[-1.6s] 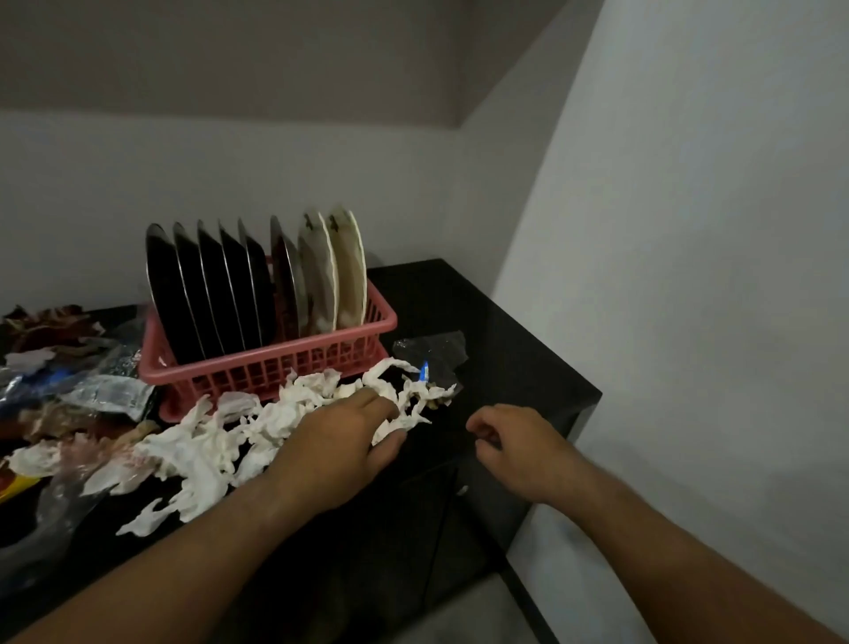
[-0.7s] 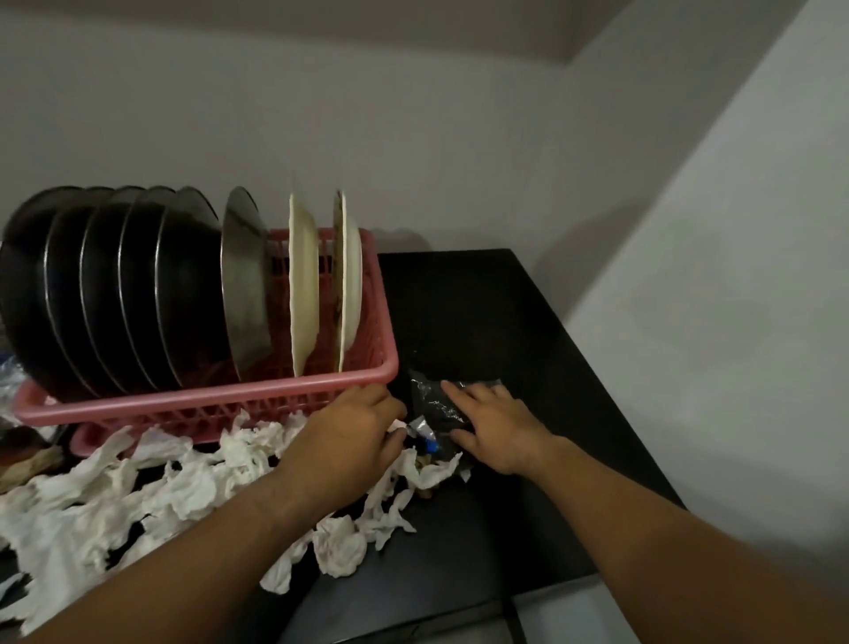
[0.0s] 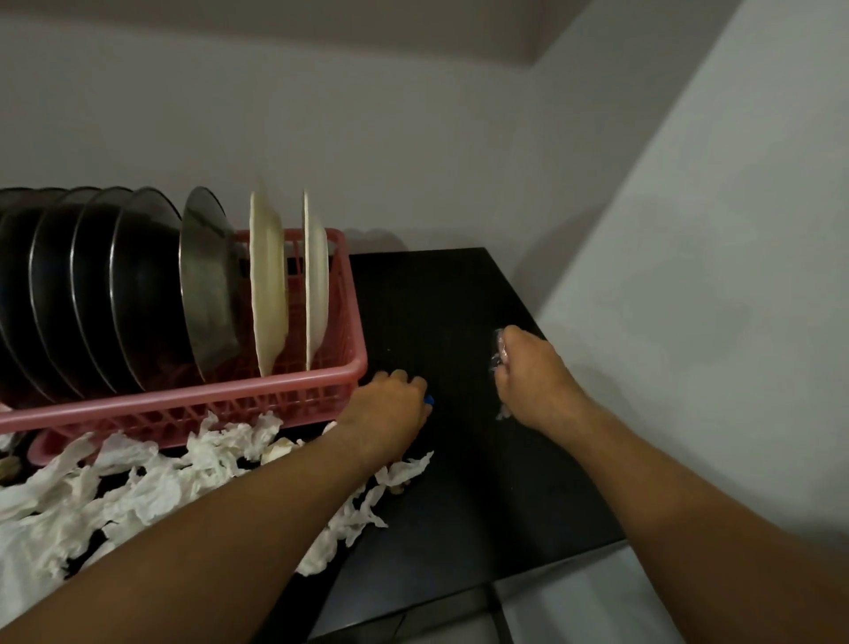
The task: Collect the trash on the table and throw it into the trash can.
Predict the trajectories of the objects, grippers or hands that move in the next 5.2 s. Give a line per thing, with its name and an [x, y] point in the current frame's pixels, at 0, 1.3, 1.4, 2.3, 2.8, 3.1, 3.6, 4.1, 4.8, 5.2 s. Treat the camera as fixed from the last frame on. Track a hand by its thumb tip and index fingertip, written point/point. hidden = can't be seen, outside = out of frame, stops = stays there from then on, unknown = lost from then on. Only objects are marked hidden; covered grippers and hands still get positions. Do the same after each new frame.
clear plastic wrapper: [499, 353] hidden hidden hidden hidden hidden outside outside hidden hidden
twisted white tissue strip: [405, 469] [386, 406] [392, 401] [414, 393] [399, 384] [374, 369] [202, 443] hidden hidden hidden
left hand: [432, 402]/[423, 379] [338, 403]/[349, 420] [332, 397]/[346, 411] [380, 419]/[382, 394] [391, 402]/[381, 391] [353, 382]/[359, 367] [168, 470]/[173, 525] outside outside outside
right hand: [493, 365]/[494, 353] [395, 428]/[403, 442] [416, 411]/[417, 415] [395, 451]/[408, 460] [399, 431]/[416, 442] [433, 423]/[434, 410] [305, 468]/[335, 514] outside outside outside

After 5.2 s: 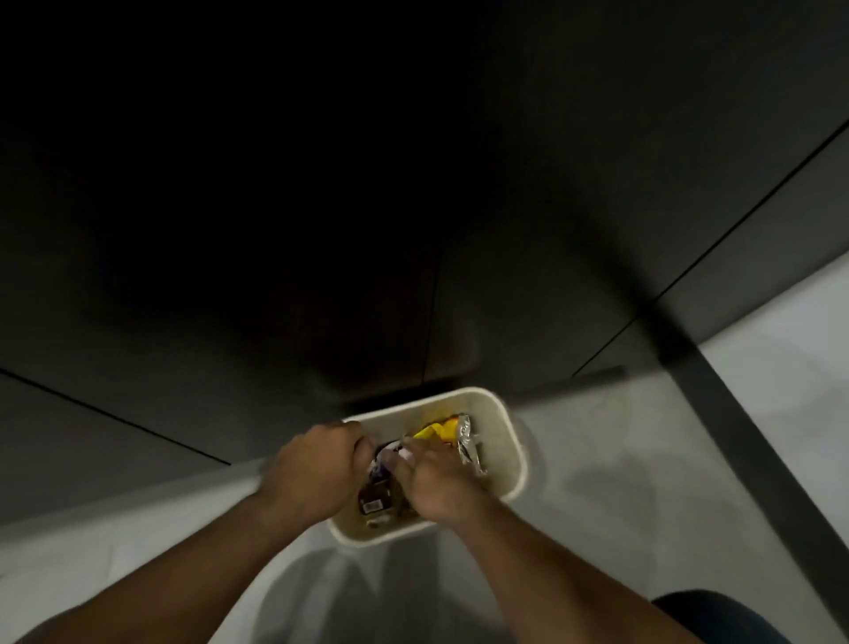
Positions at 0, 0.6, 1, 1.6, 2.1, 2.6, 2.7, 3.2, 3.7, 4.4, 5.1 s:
left hand: [369, 433]/[360, 457] [433, 448]/[425, 442] outside/[731, 201] unknown
right hand: [384, 454]/[402, 447] [478, 410]/[470, 420] outside/[813, 118] unknown

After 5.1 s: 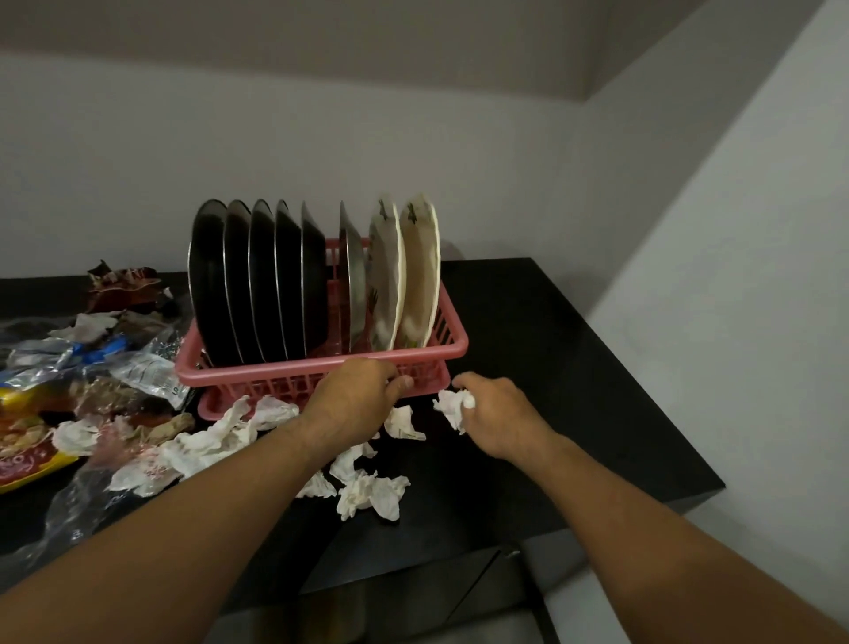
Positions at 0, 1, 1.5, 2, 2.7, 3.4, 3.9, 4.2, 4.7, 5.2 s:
crumpled white tissue: [454, 406] [435, 496] outside outside outside hidden hidden hidden hidden hidden
crumpled white tissue: [373, 495] [373, 495] [373, 495] [373, 495] [373, 495] [373, 495] [373, 495] [373, 495] [362, 489] [395, 465]
left hand: [412, 375]/[397, 398] [305, 466]/[242, 508] outside outside outside outside outside [223, 605]/[240, 593] [275, 477]/[291, 463] [336, 439]/[342, 428]
right hand: [462, 405]/[449, 393] [419, 494]/[393, 504] outside outside outside outside outside [338, 573]/[371, 544] [330, 497]/[380, 450] [424, 435]/[422, 442]

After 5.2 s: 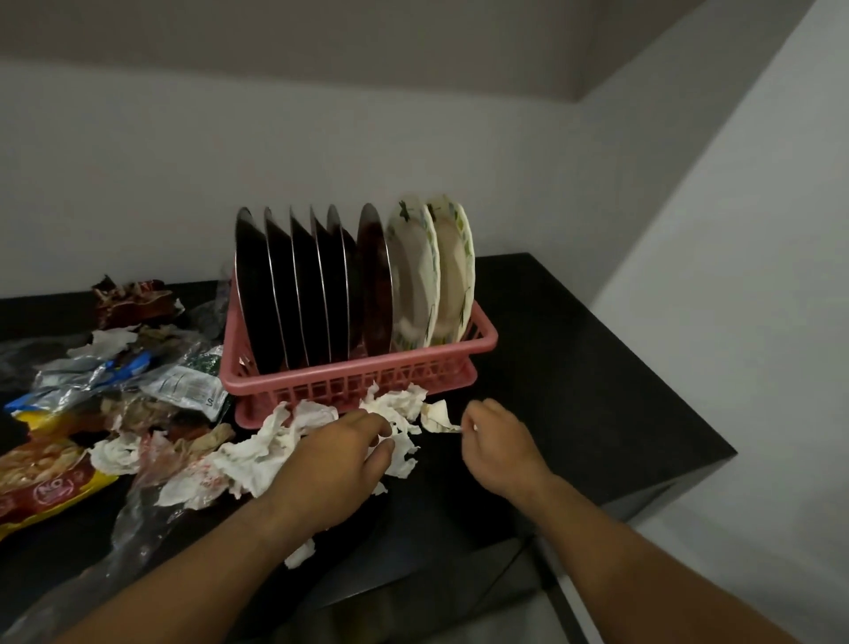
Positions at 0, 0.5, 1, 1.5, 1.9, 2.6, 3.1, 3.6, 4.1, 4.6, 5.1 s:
crumpled white tissue: [438, 459] [460, 438] [508, 432] [481, 412] [439, 442] [441, 412] [443, 418] [475, 395] [487, 407] [458, 395] [419, 400]
white tissue wad: [397, 404] hidden hidden hidden hidden hidden hidden hidden hidden [399, 391] [352, 391]
left hand: [394, 436]/[394, 424] [430, 408]/[431, 396] [423, 397]/[422, 396] [447, 366]/[434, 379] [391, 377]/[369, 407] [354, 390]/[345, 419] [364, 393]/[347, 428] [388, 395]/[382, 421] [441, 397]/[439, 416] [440, 413]/[434, 420] [390, 422]/[371, 396]
right hand: [466, 426]/[466, 433] [446, 442]/[466, 424] [498, 444]/[491, 416] [456, 423]/[466, 416] [427, 448]/[418, 443] [420, 418]/[420, 425] [423, 424]/[422, 427] [444, 401]/[438, 403] [459, 381]/[470, 396] [437, 373]/[463, 378] [395, 383]/[416, 374]

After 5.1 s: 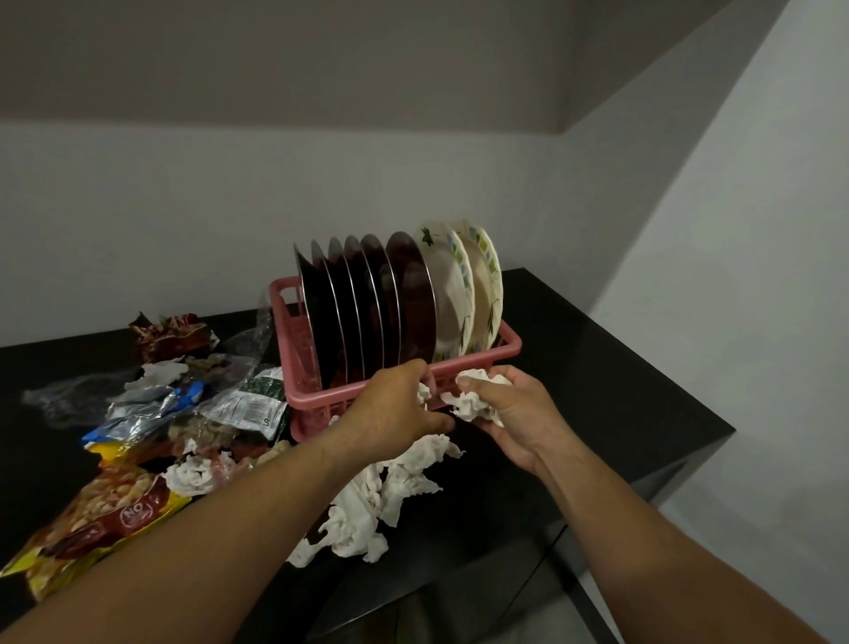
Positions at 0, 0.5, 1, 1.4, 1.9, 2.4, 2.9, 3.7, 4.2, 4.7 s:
crumpled white tissue: [475, 398] [466, 442] [471, 580] outside outside outside hidden hidden hidden hidden
white tissue wad: [423, 393] hidden hidden hidden hidden outside outside hidden hidden hidden
left hand: [454, 419]/[436, 398] [413, 403]/[388, 442] [436, 550]/[411, 579] outside outside outside outside [413, 631]/[397, 643] [367, 476]/[360, 480] [373, 440]/[364, 447]
right hand: [454, 385]/[469, 376] [442, 419]/[459, 429] [448, 578]/[455, 585] outside outside outside outside [470, 600]/[470, 596] [421, 483]/[428, 472] [402, 459]/[403, 434]

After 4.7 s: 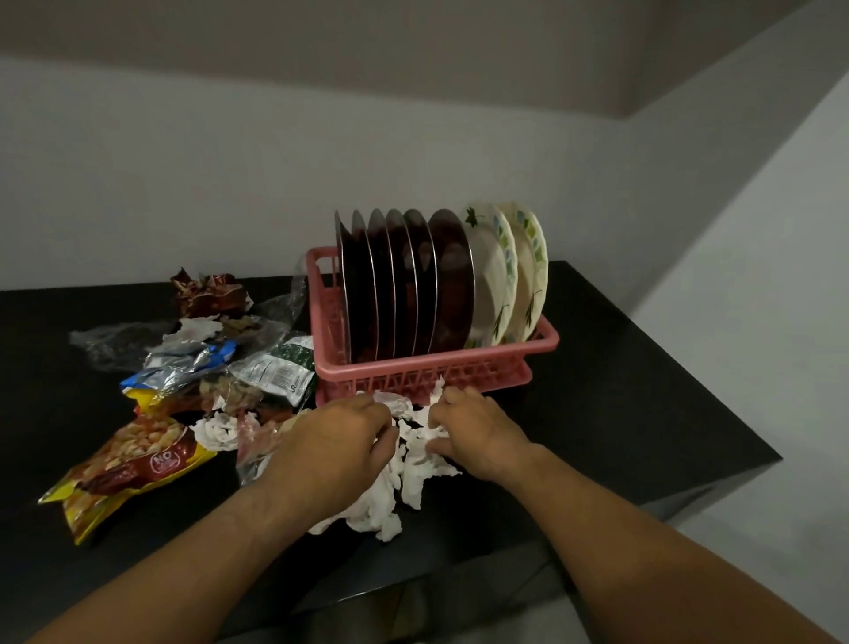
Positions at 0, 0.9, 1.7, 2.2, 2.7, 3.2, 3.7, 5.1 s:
ragged white tissue: [427, 428] [461, 424] [461, 424] [443, 415] [482, 407] [564, 420] [555, 422] [549, 415]
long white tissue piece: hidden hidden hidden hidden hidden [355, 420] [355, 420] [476, 390]
left hand: [402, 420]/[391, 426] [451, 397]/[439, 398] [459, 399]/[447, 402] [433, 398]/[424, 402] [444, 405]/[438, 403] [448, 414]/[455, 398] [455, 399]/[459, 401] [449, 381]/[472, 372]
right hand: [425, 442]/[428, 416] [486, 412]/[507, 418] [508, 425]/[489, 402] [432, 438]/[435, 413] [494, 424]/[495, 416] [536, 431]/[548, 424] [539, 418]/[533, 406] [543, 436]/[533, 424]

